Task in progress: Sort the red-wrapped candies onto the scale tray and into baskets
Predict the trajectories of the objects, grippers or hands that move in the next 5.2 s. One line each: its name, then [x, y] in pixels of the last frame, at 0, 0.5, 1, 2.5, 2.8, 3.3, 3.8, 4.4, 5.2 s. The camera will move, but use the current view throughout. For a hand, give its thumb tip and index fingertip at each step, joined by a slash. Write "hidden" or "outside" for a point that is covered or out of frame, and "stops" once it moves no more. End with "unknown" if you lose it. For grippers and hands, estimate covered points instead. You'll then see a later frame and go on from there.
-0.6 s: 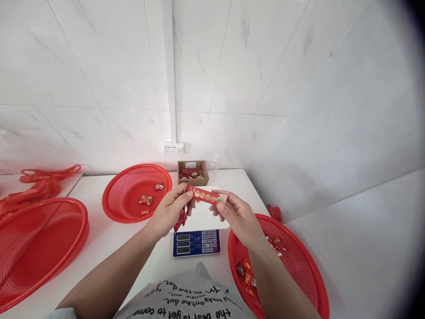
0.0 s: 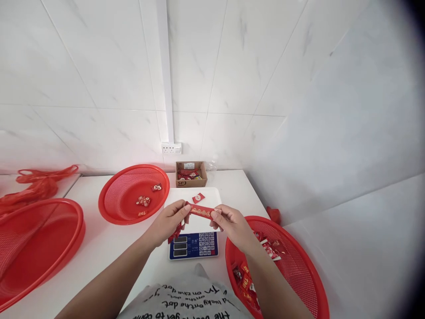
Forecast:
long red candy stick with gold dots: [202, 211] [148, 200] [146, 208] stops
small red wrapped candy: hidden hidden hidden [206, 226] [202, 226] [212, 226] [228, 238] [205, 236] [203, 201]
red double-happiness packet with white edges: [175, 233] [140, 222] [164, 234] [184, 236] [182, 242] [187, 233] [199, 256] [174, 253] [190, 224]
left hand: [192, 204]/[187, 218] [143, 207]/[147, 209] [173, 217]/[174, 220] [188, 217]/[197, 213] [189, 221]/[197, 217] [191, 207]/[199, 214] [219, 223]/[217, 240] [195, 220]/[193, 243] [189, 217]/[187, 204]
right hand: [210, 210]/[212, 222] [200, 216]/[199, 210] [201, 206]/[195, 202] [204, 232]/[203, 217] [208, 230]/[211, 228] [218, 229]/[220, 237] [241, 237]/[239, 245] [213, 234]/[220, 251] [206, 206]/[207, 211]

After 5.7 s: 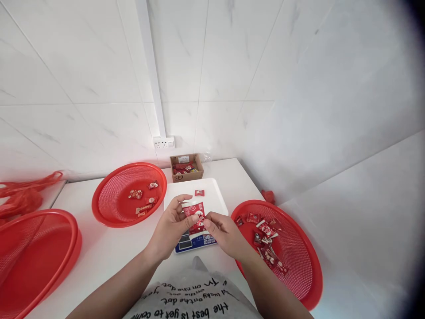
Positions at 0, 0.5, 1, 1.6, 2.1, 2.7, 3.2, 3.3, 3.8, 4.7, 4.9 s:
red double-happiness packet with white edges: [195, 218] [227, 235] [225, 206] [225, 203] [228, 211] [218, 216] [230, 219] [233, 218] [214, 228] [236, 222] [224, 232]
left hand: [200, 212]/[192, 197] [218, 228]/[223, 238] [221, 203]/[220, 216] [219, 198]/[217, 202] [236, 220]/[230, 218] [222, 224]/[217, 225] [219, 210]/[225, 229] [223, 204]/[223, 219] [209, 211]/[204, 227] [215, 195]/[209, 215] [200, 204]/[197, 225]
right hand: [203, 218]/[211, 232] [236, 230]/[250, 247] [235, 208]/[221, 209] [229, 211]/[216, 206] [232, 222]/[219, 216] [221, 230]/[208, 223] [235, 232]/[220, 225] [236, 228]/[220, 221] [228, 224]/[237, 236] [254, 208]/[260, 228] [239, 221]/[245, 240]

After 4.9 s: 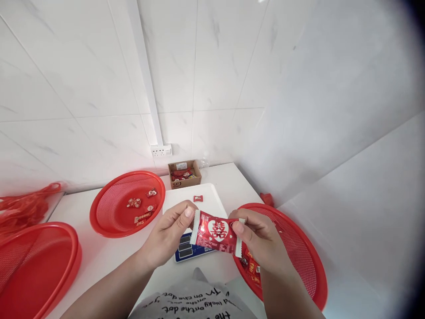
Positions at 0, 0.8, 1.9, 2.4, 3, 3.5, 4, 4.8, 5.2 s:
red double-happiness packet with white edges: [217, 232] [220, 228] [216, 212] [223, 218] [212, 252] [230, 238] [211, 234] [193, 214] [192, 206]
left hand: [193, 207]/[192, 228] [206, 207]/[202, 221] [193, 200]/[207, 199] [213, 213]/[211, 202] [195, 235]/[195, 231] [214, 224]/[213, 223] [199, 219]/[201, 228] [196, 209]/[191, 210] [198, 218]/[197, 209]
right hand: [230, 221]/[238, 240] [230, 217]/[241, 234] [233, 215]/[219, 202] [247, 215]/[228, 199] [225, 233]/[233, 253] [241, 224]/[236, 237] [222, 222]/[214, 227] [217, 218]/[214, 216] [249, 239]/[246, 233]

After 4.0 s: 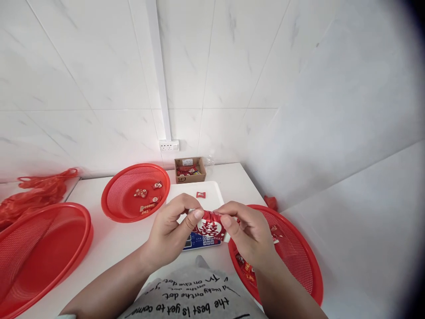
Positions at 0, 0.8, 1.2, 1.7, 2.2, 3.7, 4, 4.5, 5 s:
red double-happiness packet with white edges: [209, 227] [195, 209] [195, 201] [188, 197] stops
red jujube packet with black character: hidden hidden hidden hidden hidden hidden [264, 227] [223, 215] [244, 212]
left hand: [199, 212]/[200, 220] [198, 204]/[193, 204] [200, 213]/[200, 205] [186, 219]/[186, 215] [203, 227]/[203, 225] [211, 236]/[214, 235] [209, 234]/[212, 234] [221, 223]/[220, 211] [214, 205]/[215, 204]
right hand: [220, 216]/[213, 221] [218, 214]/[216, 213] [248, 238]/[246, 232] [244, 254]/[257, 241] [247, 238]/[242, 229] [247, 226]/[250, 221] [261, 225]/[264, 223] [224, 218]/[223, 211] [249, 210]/[244, 204]

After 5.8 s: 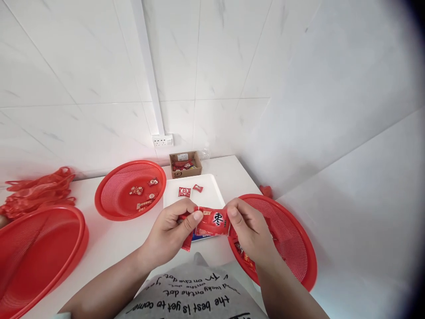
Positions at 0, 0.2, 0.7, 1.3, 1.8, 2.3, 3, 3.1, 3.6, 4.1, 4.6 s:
red jujube packet with black character: [212, 222] [217, 217] [229, 201] [207, 197] [225, 186] [216, 194] [219, 193] [225, 192] [216, 191] [208, 195] [226, 201]
red candy packet with round white label: [187, 239] [190, 237] [207, 217] [182, 216] [201, 216] [189, 234] [193, 219] [198, 210] [192, 198] [178, 198] [198, 203]
left hand: [203, 210]/[195, 227] [201, 203]/[194, 222] [211, 191]/[212, 204] [186, 186]/[189, 198] [211, 191]/[215, 204] [207, 208]/[208, 224] [198, 185]/[206, 213] [202, 183]/[208, 207] [205, 167]/[199, 191] [199, 199]/[203, 203] [222, 199]/[217, 215]
right hand: [227, 206]/[229, 222] [236, 201]/[242, 224] [246, 181]/[252, 205] [221, 200]/[214, 210] [235, 187]/[233, 204] [232, 193]/[222, 210] [224, 201]/[227, 192] [225, 200]/[229, 191] [230, 188]/[235, 208] [226, 205]/[216, 220] [243, 209]/[232, 219]

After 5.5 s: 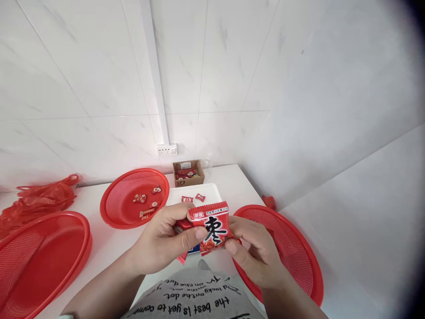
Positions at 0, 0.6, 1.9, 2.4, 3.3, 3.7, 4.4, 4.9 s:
red jujube packet with black character: [211, 227] [245, 260] [227, 232] [235, 235] [220, 211] [212, 208] [202, 209] [202, 209]
red candy packet with round white label: [183, 229] [215, 248] [200, 227] [208, 228] [195, 240] [179, 223] [194, 242] [184, 242]
left hand: [205, 230]/[207, 234] [247, 261]/[231, 268] [220, 235]/[218, 241] [230, 235]/[225, 243] [211, 218]/[205, 240] [183, 204]/[184, 211] [200, 236]/[197, 232] [188, 236]/[186, 233]
right hand: [225, 241]/[217, 250] [250, 285]/[250, 300] [235, 248]/[227, 250] [248, 256]/[231, 246] [231, 198]/[233, 212] [214, 201]/[216, 209] [193, 247]/[193, 255] [230, 238]/[226, 241]

